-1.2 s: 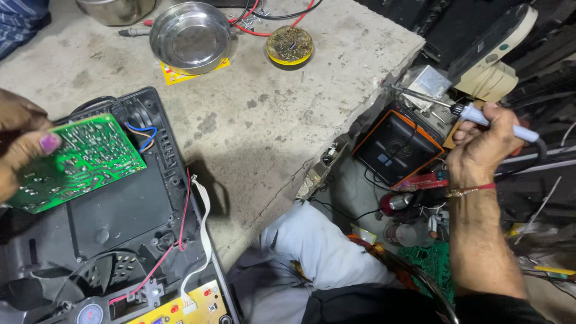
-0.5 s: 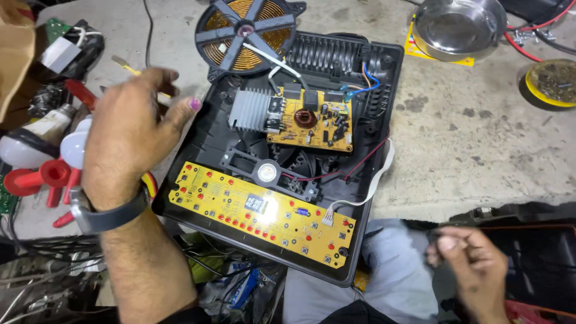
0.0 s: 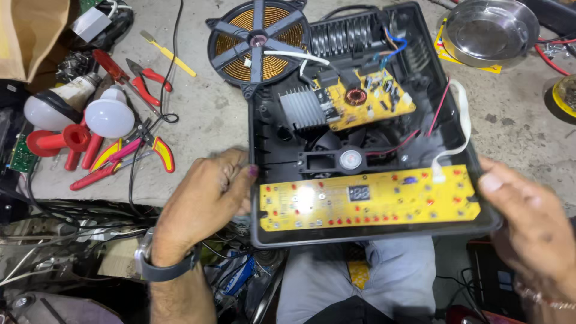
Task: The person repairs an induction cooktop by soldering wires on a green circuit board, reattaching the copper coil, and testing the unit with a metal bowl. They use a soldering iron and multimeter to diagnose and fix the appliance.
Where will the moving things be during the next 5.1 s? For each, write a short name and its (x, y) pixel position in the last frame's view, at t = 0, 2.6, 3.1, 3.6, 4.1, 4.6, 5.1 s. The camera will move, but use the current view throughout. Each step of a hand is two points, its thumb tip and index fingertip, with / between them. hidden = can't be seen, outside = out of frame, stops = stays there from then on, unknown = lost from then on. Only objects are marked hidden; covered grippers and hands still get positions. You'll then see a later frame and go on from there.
green and yellow main circuit board with heatsink: (353, 99) (377, 111) (385, 120) (383, 121) (392, 126) stops
black induction cooktop base: (360, 135) (410, 167) stops
round copper induction coil: (258, 41) (355, 38) (375, 46) (383, 38) (391, 33) (399, 66) (415, 87)
left hand: (248, 175)/(249, 182) (300, 41)/(321, 14) (324, 45)/(335, 36) (348, 50)/(341, 23) (374, 56)/(356, 46) (400, 84)/(373, 72) (422, 118)/(394, 84)
right hand: (481, 181)/(452, 159) (394, 119)/(384, 97) (403, 129)/(397, 106) (403, 129)/(397, 108) (377, 131)/(382, 117) (441, 104)/(446, 98) (429, 127)/(434, 107)

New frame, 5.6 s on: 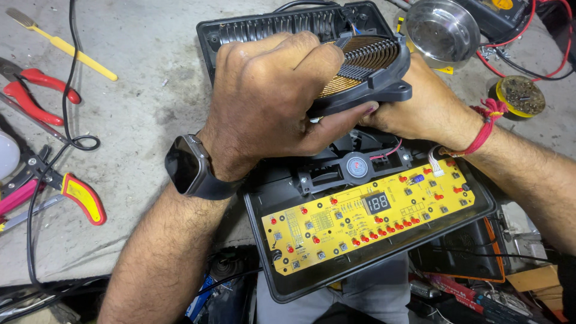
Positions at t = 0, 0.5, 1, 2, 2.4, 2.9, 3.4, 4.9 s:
black induction cooktop base: (342, 153) (342, 153) (342, 153) (342, 153) (342, 153) (342, 153) (293, 152) (310, 146)
round copper induction coil: (351, 72) (328, 74) (310, 118) (322, 89) (310, 93) (305, 99) (273, 94) (268, 85)
white ribbon cable: (433, 155) (433, 155) (433, 155) (433, 155) (433, 155) (433, 155) (433, 155) (411, 139)
left hand: (370, 109)/(334, 65) (345, 108)/(318, 67) (330, 191)/(318, 120) (260, 146)/(269, 108) (266, 156)/(271, 113) (246, 118)/(232, 67) (189, 91)/(163, 36) (260, 138)/(232, 42)
right hand: (351, 116)/(345, 78) (395, 61)/(393, 67) (357, 92)/(345, 65) (355, 54)/(350, 51) (341, 56)/(340, 47) (333, 65)/(333, 57) (418, 44)/(418, 54) (381, 88)/(381, 85)

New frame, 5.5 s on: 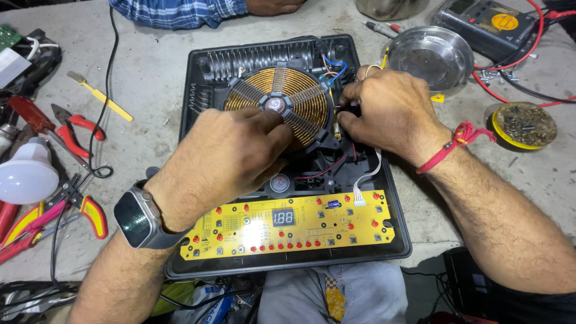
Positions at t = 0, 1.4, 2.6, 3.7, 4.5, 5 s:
round copper induction coil: (275, 106) (299, 78) (292, 78) (295, 85) (291, 97) (292, 103)
white ribbon cable: (376, 162) (369, 168) (364, 148) (359, 153) stops
left hand: (281, 164)/(277, 141) (298, 112)/(282, 107) (294, 102)/(292, 71) (314, 111)/(311, 69) (313, 134)/(325, 98) (320, 155)/(317, 140)
right hand: (344, 116)/(348, 101) (343, 113)/(350, 105) (367, 112)/(373, 95) (363, 124)/(363, 102) (364, 116)/(361, 104) (351, 113)/(351, 99)

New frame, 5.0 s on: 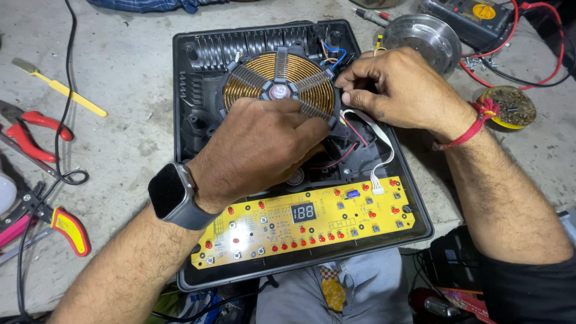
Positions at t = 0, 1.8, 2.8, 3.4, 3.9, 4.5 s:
yellow control panel board with display: (301, 221) (301, 221) (301, 221) (296, 205) (297, 210) (298, 210)
left hand: (322, 148)/(318, 131) outside (61, 55)/(94, 65) (118, 71)/(141, 85) (134, 66)/(155, 93) (177, 81)/(171, 96)
right hand: (347, 101)/(345, 86) (402, 39)/(408, 46) (380, 240)/(407, 223) (380, 232)/(399, 218) (362, 274)/(376, 194) (346, 263)/(359, 209)

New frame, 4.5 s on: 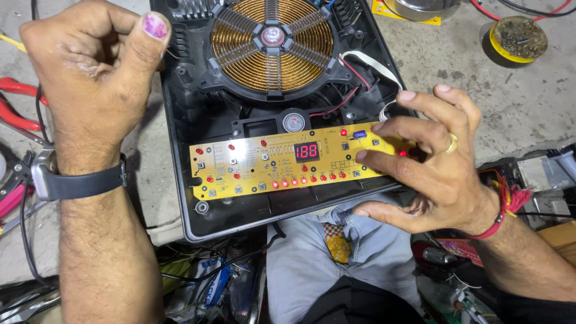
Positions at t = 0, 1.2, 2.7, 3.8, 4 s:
left hand: (157, 26)/(153, 47) (211, 123)/(209, 115) (196, 77)/(186, 38) (209, 88)/(200, 46) (205, 85)/(199, 43)
right hand: (355, 213)/(366, 158) (356, 218)/(364, 172) (332, 162)/(330, 134) (346, 158)/(347, 127) (402, 132)/(415, 103)

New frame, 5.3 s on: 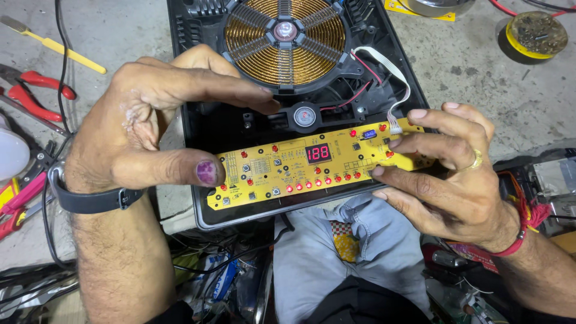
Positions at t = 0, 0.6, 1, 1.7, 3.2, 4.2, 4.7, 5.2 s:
left hand: (212, 178)/(258, 98) (184, 94)/(192, 38) outside/(119, 9) (112, 2)/(118, 48) (125, 8)/(124, 43) (133, 24)/(127, 50) (132, 27)/(128, 51) (130, 33)/(127, 50)
right hand: (377, 195)/(379, 175) (376, 205)/(381, 176) (517, 4)/outside outside outside unknown

